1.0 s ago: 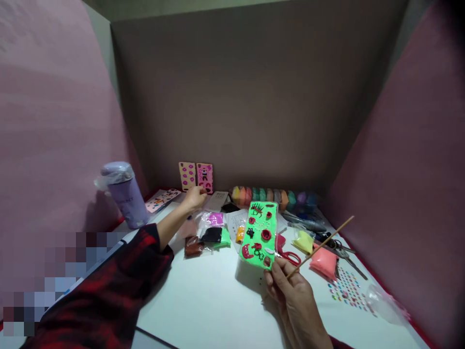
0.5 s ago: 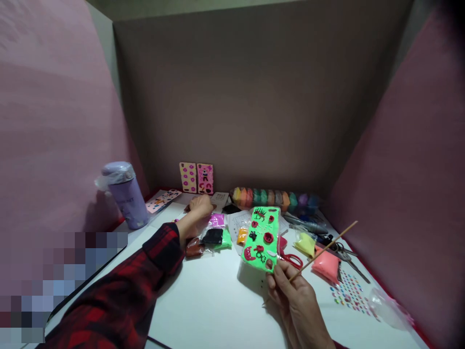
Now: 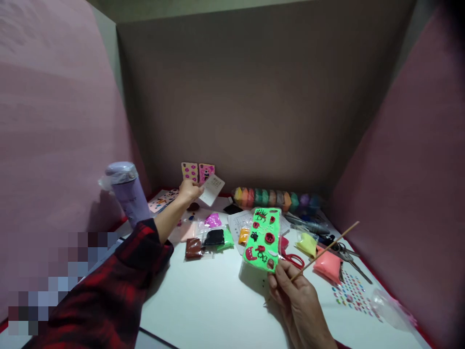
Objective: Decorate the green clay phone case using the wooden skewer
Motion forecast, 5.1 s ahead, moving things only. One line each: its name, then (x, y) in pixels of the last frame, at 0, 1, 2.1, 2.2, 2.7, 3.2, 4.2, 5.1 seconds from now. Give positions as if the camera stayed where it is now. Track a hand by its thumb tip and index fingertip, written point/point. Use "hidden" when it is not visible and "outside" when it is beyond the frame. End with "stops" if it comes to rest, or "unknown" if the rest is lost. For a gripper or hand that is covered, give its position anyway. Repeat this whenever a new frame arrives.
green clay phone case: (263, 238) (262, 238) (254, 241) (254, 240) (243, 239) (247, 327) stops
wooden skewer: (325, 251) (327, 250) (314, 248) (315, 246) (328, 246) (345, 249) (341, 242) (340, 242)
clear phone case with white insert: (221, 207) (218, 238) stops
small clear bag of beads: hidden (199, 219) (199, 219) (199, 219) (199, 219) (199, 219) hidden (201, 210)
right hand: (274, 264)/(274, 271) (274, 265)/(273, 272) (272, 266)/(269, 277) (272, 266)/(269, 277) (283, 262)/(268, 265) (299, 259)/(280, 262) (294, 259)/(278, 263) (294, 260)/(277, 264)

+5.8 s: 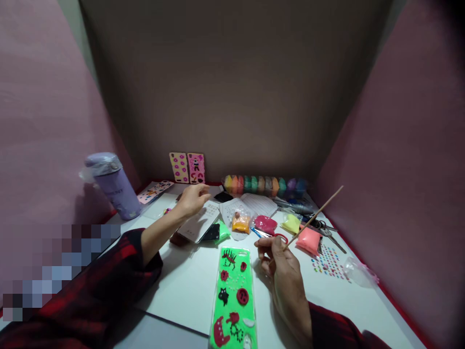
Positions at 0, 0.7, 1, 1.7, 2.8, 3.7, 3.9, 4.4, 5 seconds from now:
wooden skewer: (312, 218) (311, 220) (308, 218) (307, 212) (365, 208) (398, 213) (401, 213) outside outside
clear phone case with white insert: (200, 223) (194, 214) (199, 209) (243, 251) (309, 220) (323, 221) (324, 221) (363, 212) (359, 214)
printed paper sheet: (257, 205) (257, 205) (257, 205) (257, 205) (249, 203) (220, 194) (212, 218) (233, 255) (220, 276)
left hand: (213, 198)/(214, 193) (200, 206)/(197, 206) (201, 197)/(197, 200) (221, 245)/(235, 245) (231, 208)/(230, 201) (201, 173)/(200, 169) (205, 191)/(209, 189) (237, 228)/(238, 228) (227, 238)/(229, 233)
right hand: (275, 236)/(259, 244) (273, 238)/(259, 246) (273, 237)/(259, 247) (274, 242)/(264, 262) (331, 225)/(328, 236) (348, 230)/(343, 239) (350, 230)/(343, 238) (394, 232)/(382, 243) (394, 231)/(382, 247)

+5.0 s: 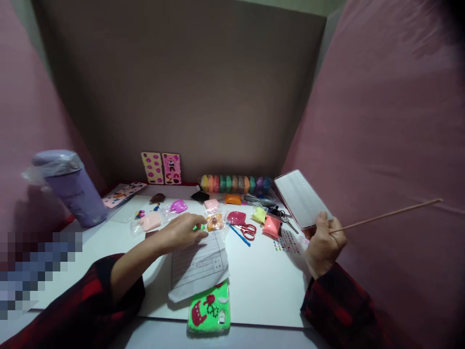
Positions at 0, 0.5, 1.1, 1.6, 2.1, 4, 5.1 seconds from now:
wooden skewer: (384, 216) (387, 215) (363, 204) (261, 189) (271, 195) (291, 194) (323, 239)
clear phone case with white insert: (302, 201) (303, 199) (297, 204) (225, 213) (213, 203) (217, 207) (283, 212)
printed paper sheet: (198, 266) (201, 266) (186, 215) (205, 273) (196, 260) (199, 254) (230, 215)
bunch of keys: (278, 211) (278, 211) (278, 211) (278, 211) (278, 210) (304, 272) (304, 272)
empty clear plastic bag: (307, 244) (307, 244) (307, 244) (307, 244) hidden (306, 225) (344, 223)
left hand: (205, 233)/(206, 228) (210, 235)/(214, 233) (199, 192)/(193, 198) (230, 221)/(229, 236) (217, 208)/(214, 225) (221, 215)/(216, 231) (276, 196)/(271, 204)
right hand: (323, 211)/(317, 224) (325, 210)/(319, 224) (314, 207)/(311, 223) (264, 218)/(261, 229) (281, 206)/(283, 202) (307, 222)/(306, 225) (341, 228)/(338, 223)

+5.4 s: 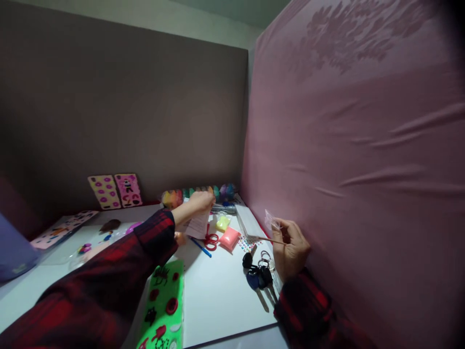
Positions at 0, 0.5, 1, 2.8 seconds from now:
wooden skewer: (265, 239) (274, 246) (273, 244) (280, 256)
printed paper sheet: (198, 223) (200, 213) (188, 210) hidden
empty clear plastic bag: (271, 222) (270, 221) (270, 221) (259, 224)
slim metal craft tool: (224, 207) (225, 208) (216, 189) (157, 200)
left hand: (216, 204)/(213, 202) (219, 210)/(216, 207) (204, 194)/(206, 193) (158, 191)/(156, 188)

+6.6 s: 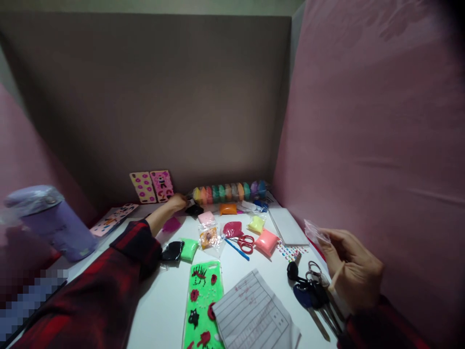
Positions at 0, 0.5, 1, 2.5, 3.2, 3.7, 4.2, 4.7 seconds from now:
wooden skewer: (336, 275) (332, 271) (330, 259) (329, 261) (326, 263) (329, 259) (337, 262) (347, 264)
empty clear plastic bag: (315, 234) (318, 232) (322, 230) (326, 228) stops
clear packet with blue contents: (256, 207) (256, 207) (256, 207) (262, 205) (253, 192) (242, 216) (244, 212) (247, 190)
right hand: (320, 239)/(318, 235) (322, 237)/(318, 233) (328, 234)/(323, 230) (332, 234)/(326, 228) (332, 233)/(325, 229) (330, 234)/(326, 229) (333, 235)/(327, 228) (334, 234)/(330, 229)

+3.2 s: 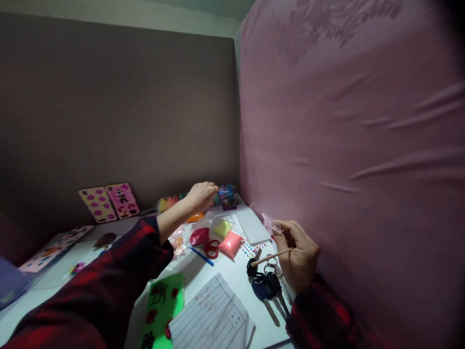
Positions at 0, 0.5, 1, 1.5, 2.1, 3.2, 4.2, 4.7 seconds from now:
wooden skewer: (272, 257) (274, 253) (281, 254) (288, 254) (284, 256) (284, 254) stops
small clear bag of beads: (179, 241) (179, 241) (179, 241) (179, 241) hidden (179, 241) (175, 253) (175, 253)
clear packet with blue contents: (217, 199) (207, 223) (210, 220) (208, 198) (227, 209) (220, 215) stops
left hand: (213, 196)/(215, 196) (207, 224)/(202, 224) (203, 225)/(203, 227) (203, 203)/(202, 203) (221, 212)/(222, 213) (194, 218)/(192, 215) unknown

